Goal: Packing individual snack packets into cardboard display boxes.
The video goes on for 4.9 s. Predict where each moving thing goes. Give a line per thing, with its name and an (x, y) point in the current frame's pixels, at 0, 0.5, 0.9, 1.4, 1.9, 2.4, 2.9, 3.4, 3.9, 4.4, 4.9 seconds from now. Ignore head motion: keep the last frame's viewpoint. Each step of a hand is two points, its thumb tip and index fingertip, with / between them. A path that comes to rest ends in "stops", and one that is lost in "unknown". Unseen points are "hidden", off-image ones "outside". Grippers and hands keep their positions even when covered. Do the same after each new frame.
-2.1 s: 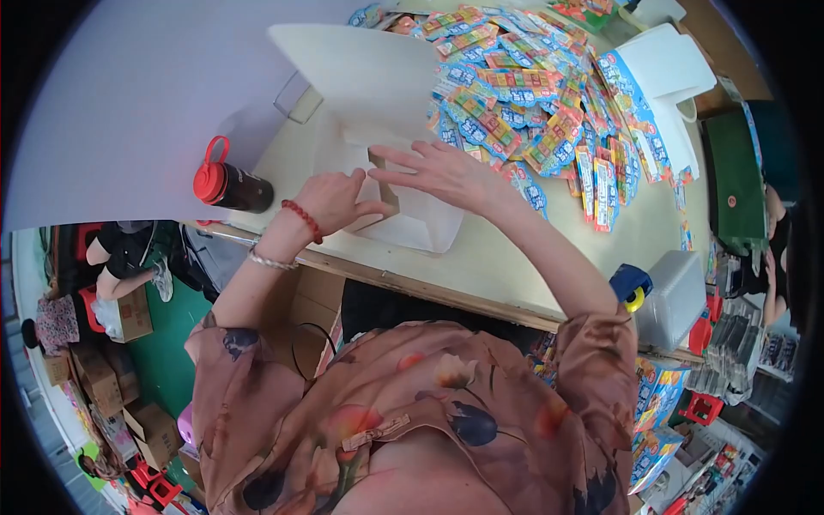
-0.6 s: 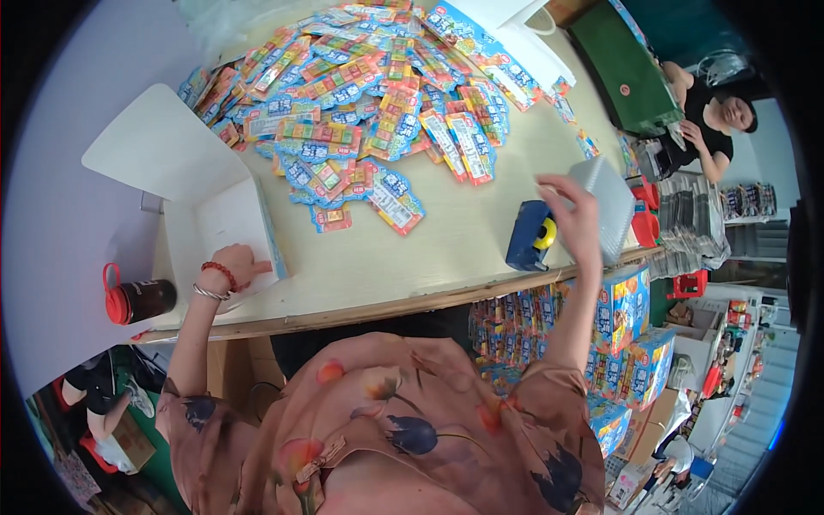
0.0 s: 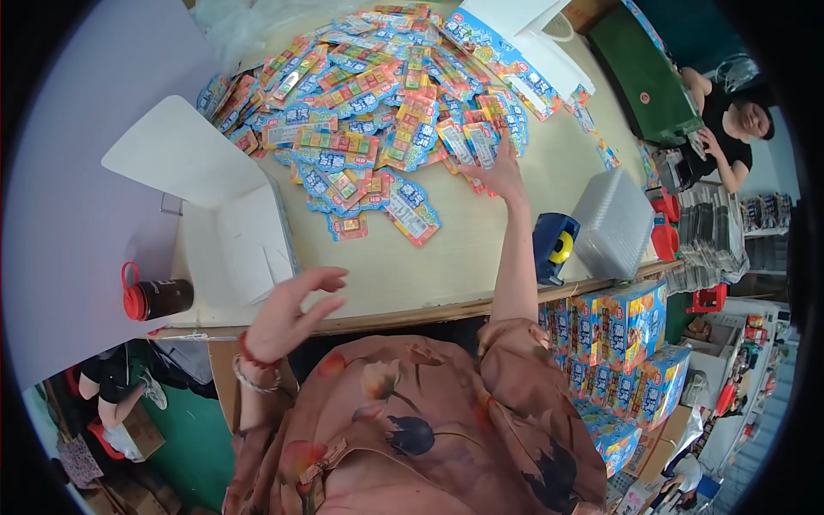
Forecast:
clear ribbed plastic tray: (615, 223) (615, 223) (615, 220) (612, 219) (660, 165) (217, 236) (250, 247) (239, 251) stops
stack of colorful snack packets: hidden hidden hidden hidden hidden hidden hidden hidden (387, 134) (337, 173) (350, 190)
colorful snack packet: (484, 148) (486, 190) stops
left hand: (338, 299)/(340, 271) (411, 297)/(415, 267) (412, 299)/(417, 276) (396, 306)/(401, 284) (398, 309)/(394, 261) (204, 260)/(170, 244) (249, 246)/(217, 225) (295, 236)/(283, 215) (356, 169)/(287, 175) (339, 201)/(272, 172) (348, 214)/(299, 166)
right hand: (456, 171)/(504, 133) (553, 203)/(567, 184) (611, 250)/(614, 247) (615, 244)/(617, 244) (672, 188)/(673, 175) (402, 146)/(410, 112) (464, 159)/(466, 139) (395, 140)/(445, 100) (386, 118)/(396, 112) (337, 153)/(318, 153) (392, 173)/(386, 161)

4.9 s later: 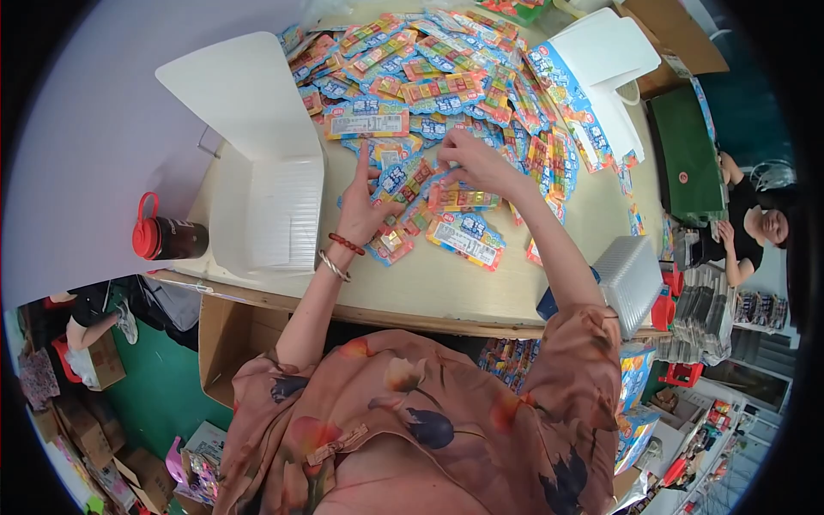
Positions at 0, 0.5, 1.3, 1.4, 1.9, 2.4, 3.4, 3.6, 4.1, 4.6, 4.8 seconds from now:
stack of colorful snack packets: (406, 184) (407, 254) (422, 272) (422, 272) (422, 297) (433, 301) (419, 262) (427, 286) (435, 284) (433, 292) (422, 295)
colorful snack packet: hidden (391, 184) (391, 188) (387, 187) (444, 201) (446, 259) hidden hidden hidden hidden hidden
left hand: (396, 206)/(361, 144) (389, 252)/(397, 240) (402, 302)/(405, 257) (408, 299)/(408, 256) (391, 307)/(410, 286) (397, 302)/(423, 278) (396, 297)/(395, 256) (402, 307)/(419, 269) (408, 301)/(420, 267) (408, 308)/(422, 275) (394, 310)/(410, 281)
right hand: (450, 180)/(449, 167) (444, 266)/(439, 259) (419, 203)/(408, 182) (416, 207)/(391, 185) (467, 209)/(461, 199) (455, 260)/(449, 251) (470, 251)/(472, 236) (516, 202)/(527, 186) (462, 163)/(473, 152) (471, 172)/(497, 153) (492, 220)/(491, 200)

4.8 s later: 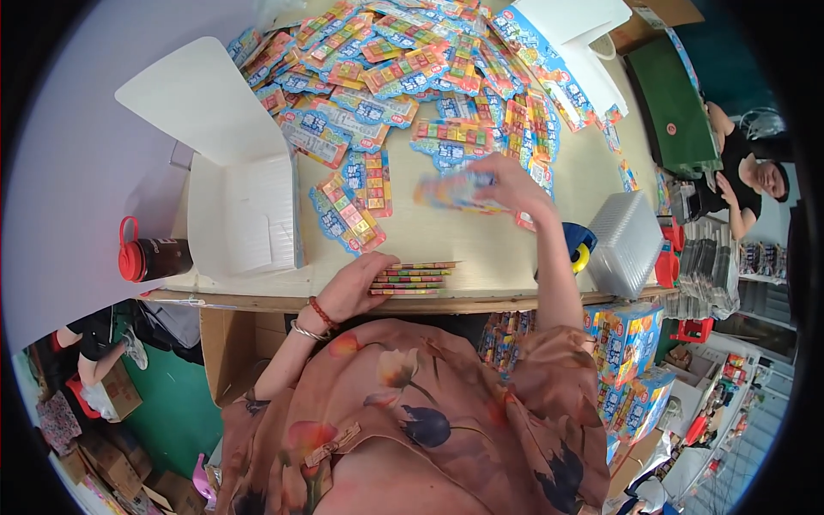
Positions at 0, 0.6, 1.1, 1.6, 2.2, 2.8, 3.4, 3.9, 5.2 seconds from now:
stack of colorful snack packets: (412, 278) (411, 281) (434, 263) (432, 256) (437, 259) (440, 255) (441, 243) (456, 212) (451, 220)
colorful snack packet: (538, 187) (538, 187) (536, 200) (442, 231) hidden hidden hidden hidden hidden
colorful snack packet: hidden hidden hidden hidden (433, 158) (434, 159) (450, 201) hidden hidden
left hand: (386, 296)/(398, 264) (384, 292)/(384, 223) (410, 276)/(423, 234) (416, 278)/(423, 221) (414, 279)/(431, 231) (414, 281)/(427, 217) (417, 271)/(414, 194) (442, 237)/(416, 144) (431, 254)/(413, 169)
right hand: (475, 191)/(471, 171) (425, 271)/(408, 272) (546, 209)/(532, 177) (461, 237)/(446, 222) (489, 140)/(470, 132) (437, 173)/(439, 150) (498, 220)/(478, 196) (519, 181)/(482, 182) (503, 224)/(496, 197)

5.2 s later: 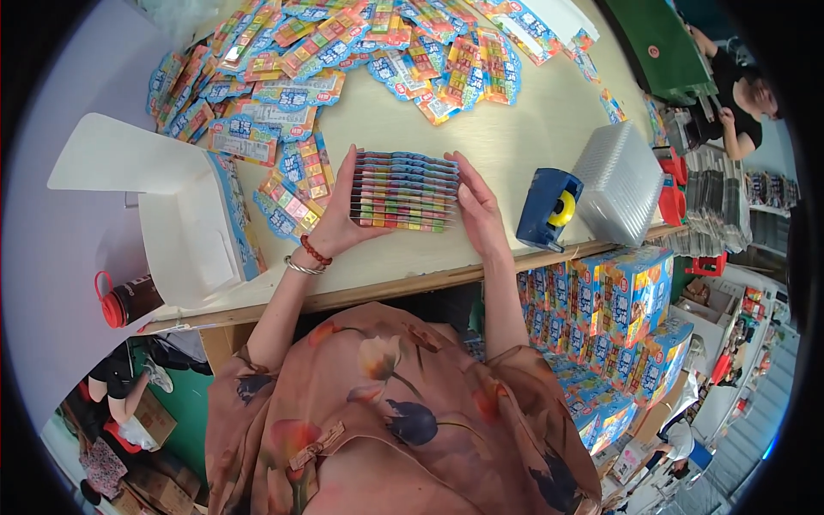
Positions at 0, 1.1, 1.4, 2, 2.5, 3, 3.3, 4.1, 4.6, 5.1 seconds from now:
white cardboard display box: (182, 206) (182, 206) (182, 206) (182, 206) (182, 206) (182, 206) (182, 206) (182, 206) (198, 192) (145, 193)
stack of colorful snack packets: (406, 191) (405, 191) (407, 197) (162, 263) (199, 248) (211, 247) (212, 249) (229, 239) (227, 254) (193, 222)
left hand: (393, 230)/(351, 145) (392, 230)/(350, 145) (394, 229)/(375, 159) (183, 296)/(119, 226) (217, 279)/(177, 216) (233, 280)/(181, 209) (219, 266)/(193, 203) (232, 262)/(208, 210) (254, 292)/(199, 213) (211, 256)/(157, 218)
right hand: (465, 184)/(455, 154) (456, 184)/(461, 154) (444, 236)/(454, 157) (235, 278)/(197, 184) (250, 259)/(205, 191) (253, 232)/(251, 234) (252, 237)/(249, 239) (268, 246)/(274, 249) (241, 210)/(248, 176) (203, 169)/(196, 157)

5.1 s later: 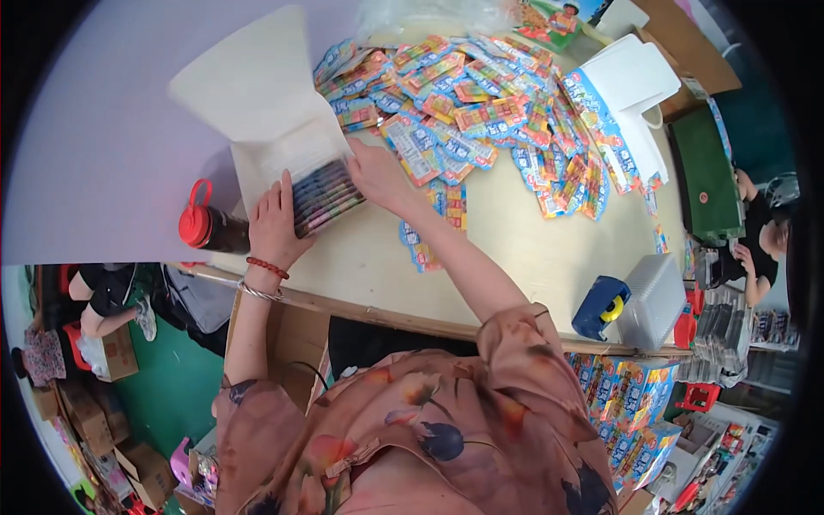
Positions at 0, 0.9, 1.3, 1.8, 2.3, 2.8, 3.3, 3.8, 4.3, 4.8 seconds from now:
stack of colorful snack packets: hidden hidden hidden hidden hidden hidden (452, 154) (453, 175) (493, 184) (499, 255)
left hand: (311, 237)/(284, 173) (428, 89)/(391, 65) (375, 74)/(345, 72) (435, 130)/(420, 109) (443, 182)/(436, 161) (433, 218)/(396, 175) (414, 172)/(364, 144) (431, 156)/(404, 121) (404, 237)/(420, 187) (394, 251)/(388, 219)
right hand: (353, 158)/(347, 144) (419, 67)/(425, 52) (414, 73)/(422, 56) (462, 121)/(469, 97) (493, 150)/(485, 130) (430, 173)/(439, 129) (498, 140)/(494, 131) (466, 137)/(465, 131) (525, 167)/(528, 156) (533, 263)/(547, 247)

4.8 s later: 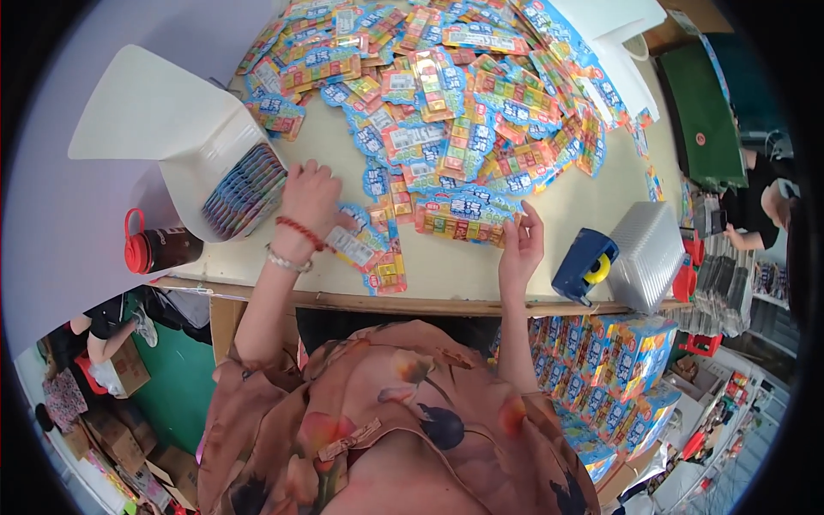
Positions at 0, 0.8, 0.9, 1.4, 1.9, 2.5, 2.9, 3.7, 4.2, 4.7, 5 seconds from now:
stack of colorful snack packets: (466, 216) (449, 240) (449, 246) (424, 291) (442, 325) (395, 310) (387, 265) (408, 262) (410, 261) (410, 258) (401, 258)
left hand: (346, 226)/(334, 193) (453, 259)/(453, 230) (440, 256)/(441, 226) (391, 279)/(415, 255) (396, 336)/(406, 317) (365, 325)/(367, 303) (361, 290)/(362, 264) (376, 273)/(387, 247) (378, 272)/(401, 226) (375, 272)/(403, 229) (372, 276)/(381, 222)
right hand: (506, 224)/(521, 203) (459, 280)/(490, 241) (447, 281)/(485, 238) (450, 316)/(445, 287) (352, 248)/(323, 253) (389, 239)/(379, 237) (399, 224)/(388, 200) (476, 153)/(496, 154) (428, 220)/(428, 191) (455, 146)/(441, 132) (449, 195)/(442, 196)

